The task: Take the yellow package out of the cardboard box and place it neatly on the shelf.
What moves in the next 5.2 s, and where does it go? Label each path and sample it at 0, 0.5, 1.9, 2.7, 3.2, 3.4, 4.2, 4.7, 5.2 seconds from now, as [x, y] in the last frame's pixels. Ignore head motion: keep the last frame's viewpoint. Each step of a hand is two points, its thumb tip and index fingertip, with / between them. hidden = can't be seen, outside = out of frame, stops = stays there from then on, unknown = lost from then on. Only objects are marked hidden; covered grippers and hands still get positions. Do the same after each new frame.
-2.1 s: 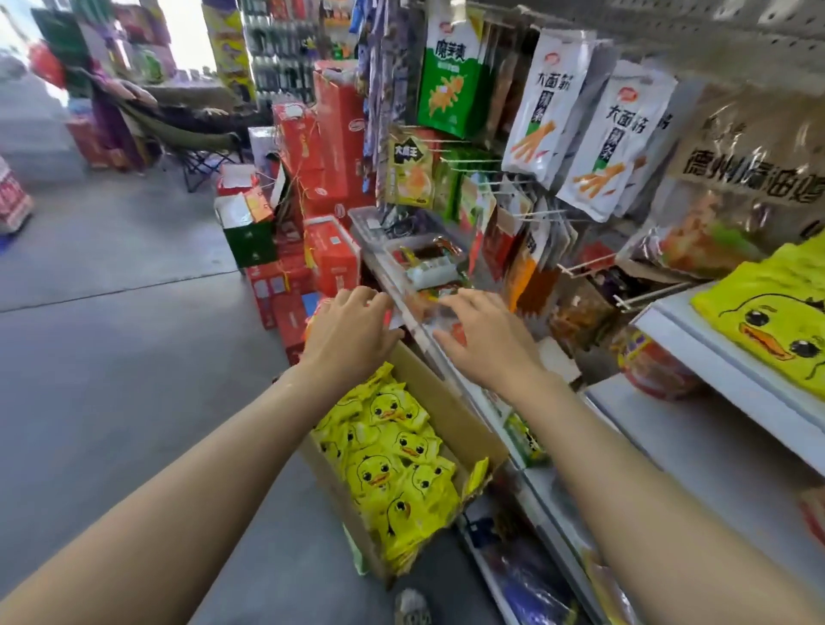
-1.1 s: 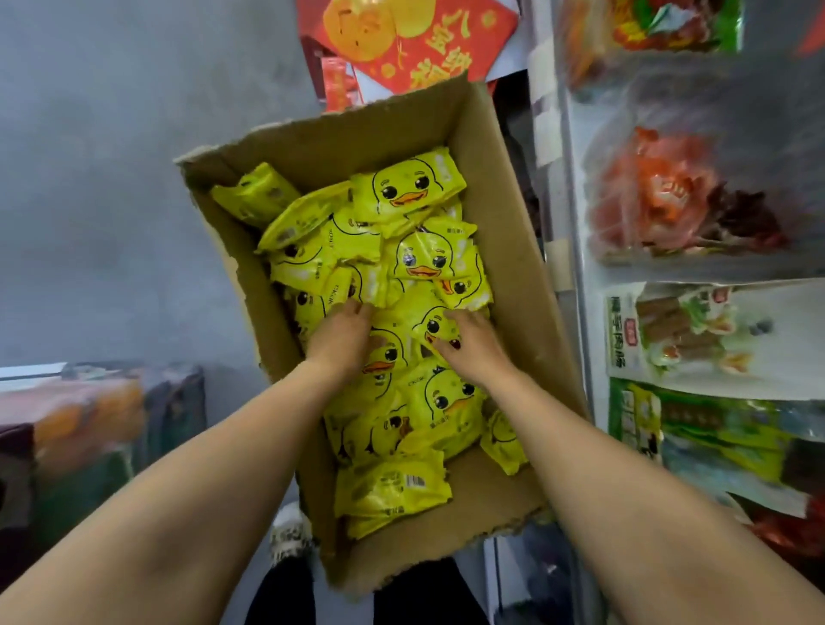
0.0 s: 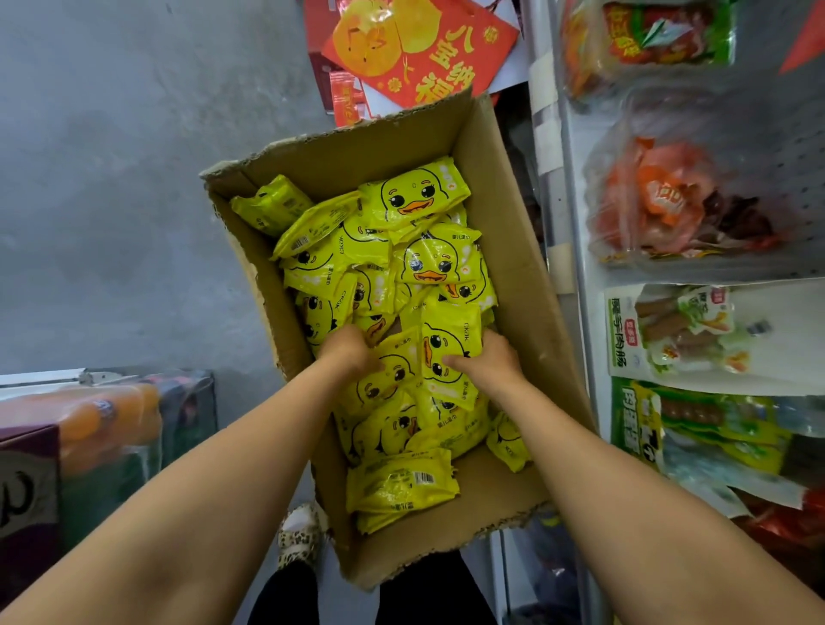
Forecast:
yellow duck-print package: [384, 371] [386, 415] hidden hidden hidden hidden hidden hidden hidden
yellow duck-print package: [451, 350] [500, 408] hidden hidden hidden hidden hidden hidden hidden
left hand: [384, 366]/[366, 347] [379, 412]/[375, 395] unknown
right hand: [444, 357]/[458, 342] [494, 420]/[506, 409] unknown

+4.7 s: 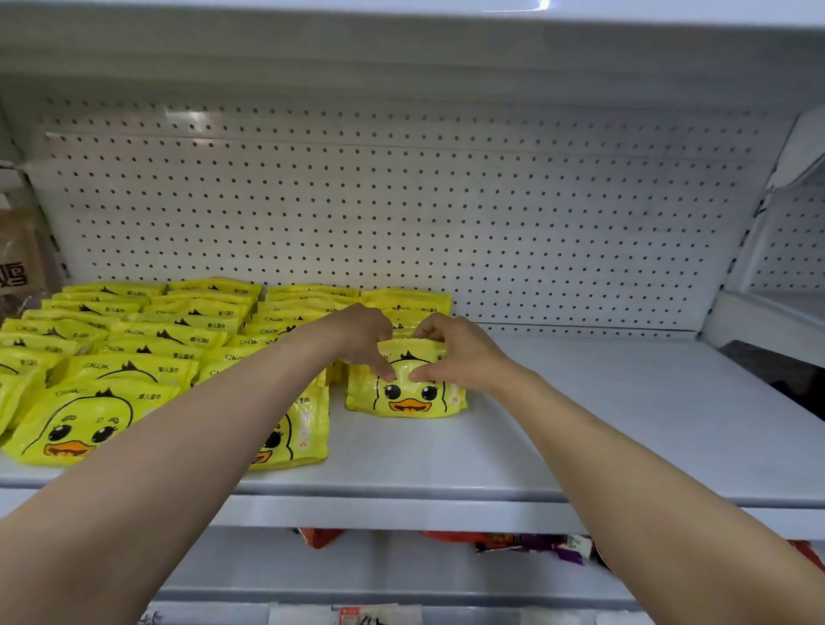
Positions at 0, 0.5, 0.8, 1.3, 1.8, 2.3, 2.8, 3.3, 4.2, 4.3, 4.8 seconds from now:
yellow duck-print package: [409, 380] [398, 381] [397, 382] [381, 393] stops
left hand: [398, 379]/[386, 342] [387, 375]/[371, 335] [389, 374]/[368, 331] [260, 342]/[248, 289] outside outside outside outside outside outside outside
right hand: [408, 379]/[414, 337] [410, 384]/[414, 336] [412, 383]/[416, 334] [329, 350]/[336, 309] outside outside outside outside outside outside outside

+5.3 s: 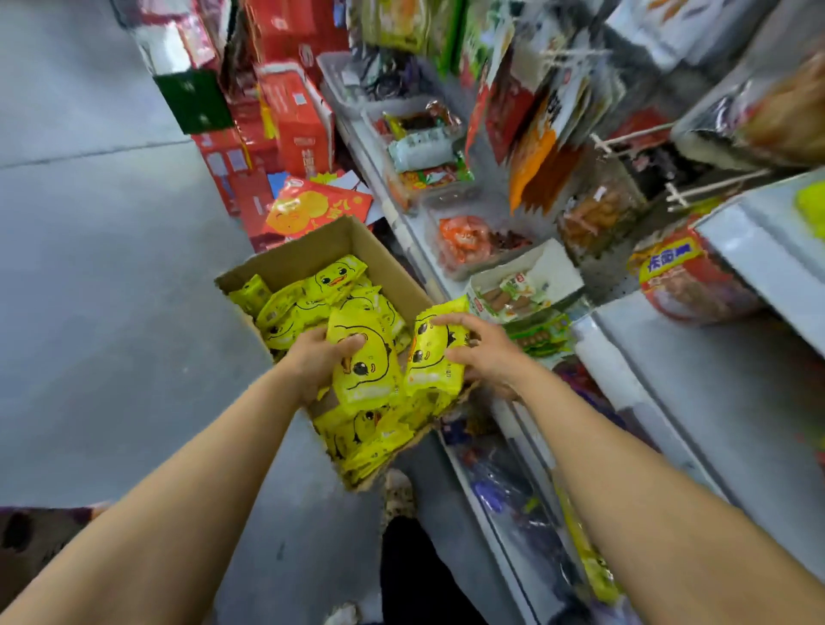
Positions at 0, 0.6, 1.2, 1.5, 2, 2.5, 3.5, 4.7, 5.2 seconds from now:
yellow duck-print package: [363, 357] [565, 431] outside hidden hidden hidden hidden hidden hidden
yellow duck-print package: [436, 348] [705, 380] outside hidden hidden hidden hidden outside outside
left hand: [366, 344]/[361, 341] [584, 382]/[556, 356] outside unknown
right hand: [446, 359]/[429, 329] [740, 464]/[794, 420] unknown

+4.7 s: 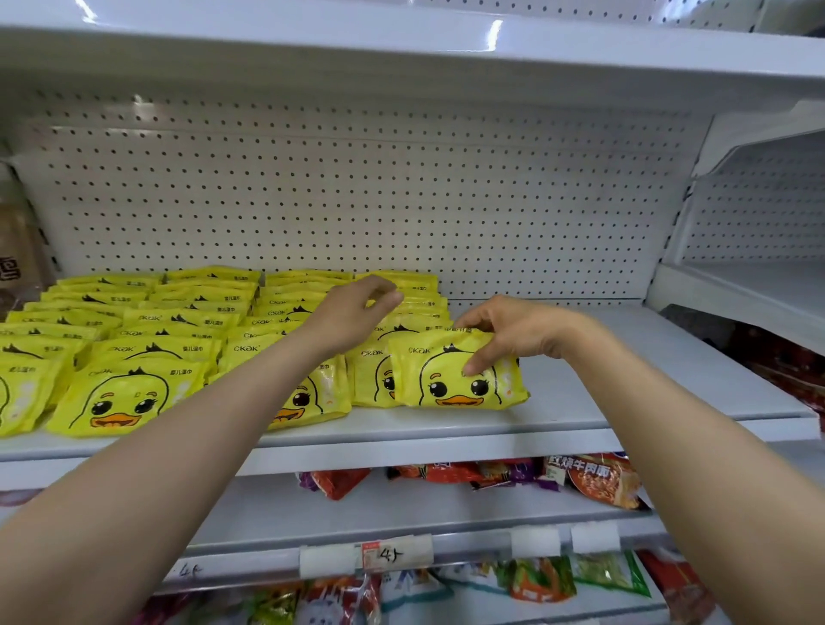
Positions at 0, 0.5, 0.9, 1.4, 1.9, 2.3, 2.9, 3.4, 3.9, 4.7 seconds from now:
yellow duck-print package: [458, 371] [412, 388] [413, 383] [416, 382] [395, 369] stops
left hand: [401, 294]/[398, 286] [405, 400]/[402, 341] [409, 391]/[402, 332] [409, 397]/[406, 331] [382, 366]/[371, 305] [178, 382]/[152, 312] outside outside outside outside
right hand: [466, 375]/[449, 349] [416, 383]/[410, 348] [416, 380]/[415, 336] [415, 383]/[410, 332] [400, 331]/[397, 296] [246, 340]/[237, 298] outside outside outside outside

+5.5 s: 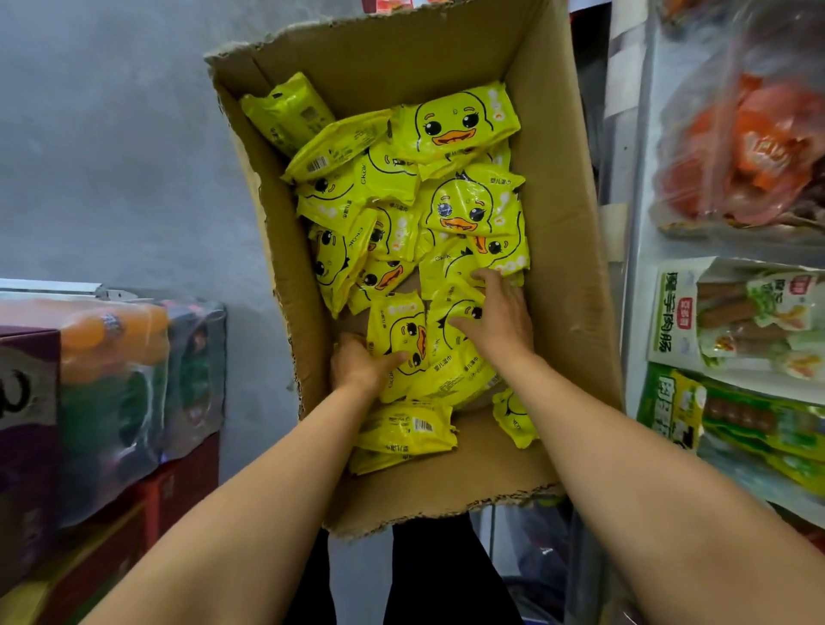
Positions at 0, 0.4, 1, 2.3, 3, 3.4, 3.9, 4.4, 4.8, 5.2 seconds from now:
yellow duck-print package: [397, 338] [401, 324] [490, 355] hidden hidden hidden hidden hidden hidden hidden
yellow duck-print package: [458, 322] [459, 328] [584, 362] hidden hidden hidden hidden hidden hidden hidden
left hand: [408, 353]/[366, 345] [403, 331]/[394, 320] [475, 347]/[485, 331] unknown
right hand: [449, 320]/[473, 276] [456, 318]/[478, 296] [545, 358]/[605, 299] unknown

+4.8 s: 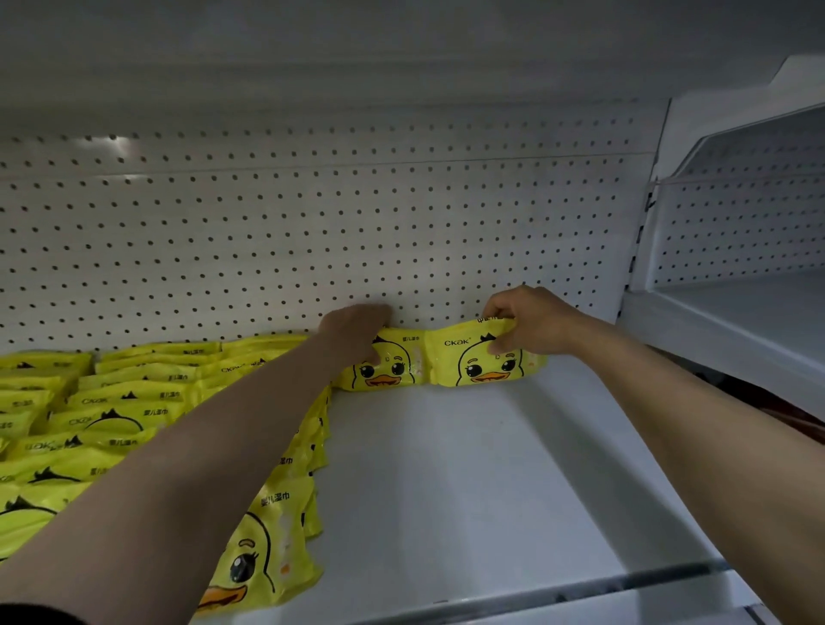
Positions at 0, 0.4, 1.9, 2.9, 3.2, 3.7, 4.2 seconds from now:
yellow duck-print package: [482, 354] [471, 360] [387, 364] [385, 364] [385, 364] hidden hidden
left hand: [377, 358]/[379, 324] [397, 338]/[381, 309] [361, 347]/[339, 327] outside unknown
right hand: [490, 353]/[482, 327] [476, 360]/[469, 332] [407, 354]/[423, 328] outside unknown

